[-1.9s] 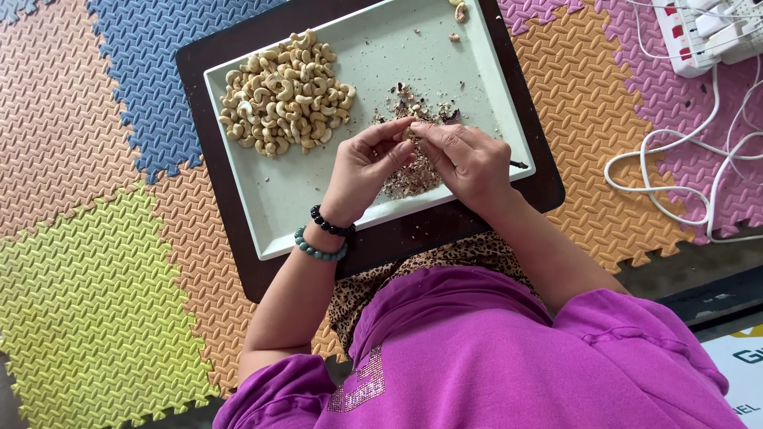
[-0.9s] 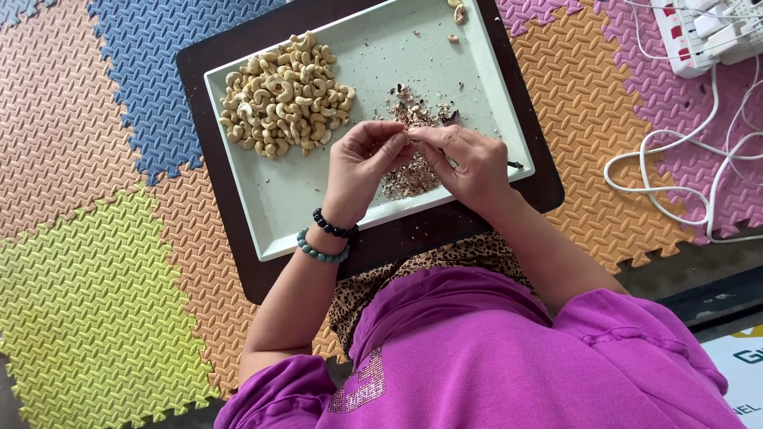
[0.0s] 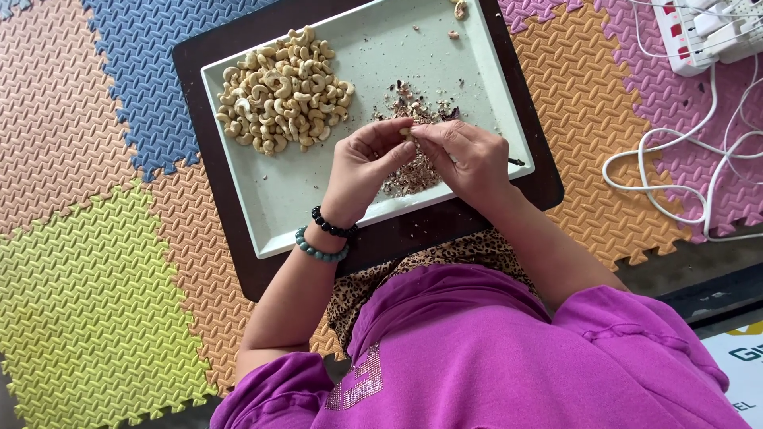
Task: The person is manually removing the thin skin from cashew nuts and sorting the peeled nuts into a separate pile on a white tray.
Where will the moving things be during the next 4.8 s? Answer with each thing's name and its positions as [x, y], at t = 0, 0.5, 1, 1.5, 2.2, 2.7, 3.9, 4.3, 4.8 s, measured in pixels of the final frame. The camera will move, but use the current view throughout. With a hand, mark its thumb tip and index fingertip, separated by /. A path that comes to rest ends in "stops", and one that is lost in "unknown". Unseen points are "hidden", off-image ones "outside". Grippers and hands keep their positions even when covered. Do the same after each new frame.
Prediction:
left hand: [412, 147]/[406, 120] [412, 145]/[405, 119] [411, 146]/[403, 116] [413, 151]/[406, 124] [408, 144]/[402, 126] [409, 145]/[399, 143] stops

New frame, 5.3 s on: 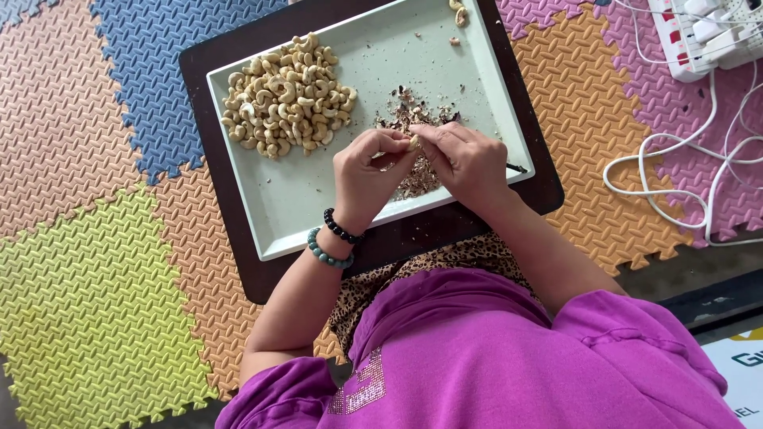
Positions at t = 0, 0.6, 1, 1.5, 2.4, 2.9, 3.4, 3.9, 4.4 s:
small black-handled knife: [514, 167] [510, 171] [509, 166] [512, 163] [510, 160] [499, 159] [499, 154] [502, 149] [505, 144]
cashew nut: [460, 17] [460, 17] [460, 17] [435, 60] [392, 132] [386, 125] [392, 124] [398, 122] [399, 128]
left hand: [416, 150]/[403, 146] [310, 97]/[306, 88] [388, 37]/[397, 29] [452, 22]/[447, 26] [389, 142]/[386, 120] [385, 133]/[382, 121] [386, 134]/[382, 121] [395, 138]/[388, 117] [396, 140]/[391, 123]
right hand: [422, 140]/[417, 131] [421, 145]/[413, 135] [417, 147]/[411, 138] [421, 148]/[416, 137] [408, 142]/[401, 136] [406, 134]/[395, 127] [408, 131]/[398, 122] [408, 132]/[401, 117] [407, 132]/[402, 126]

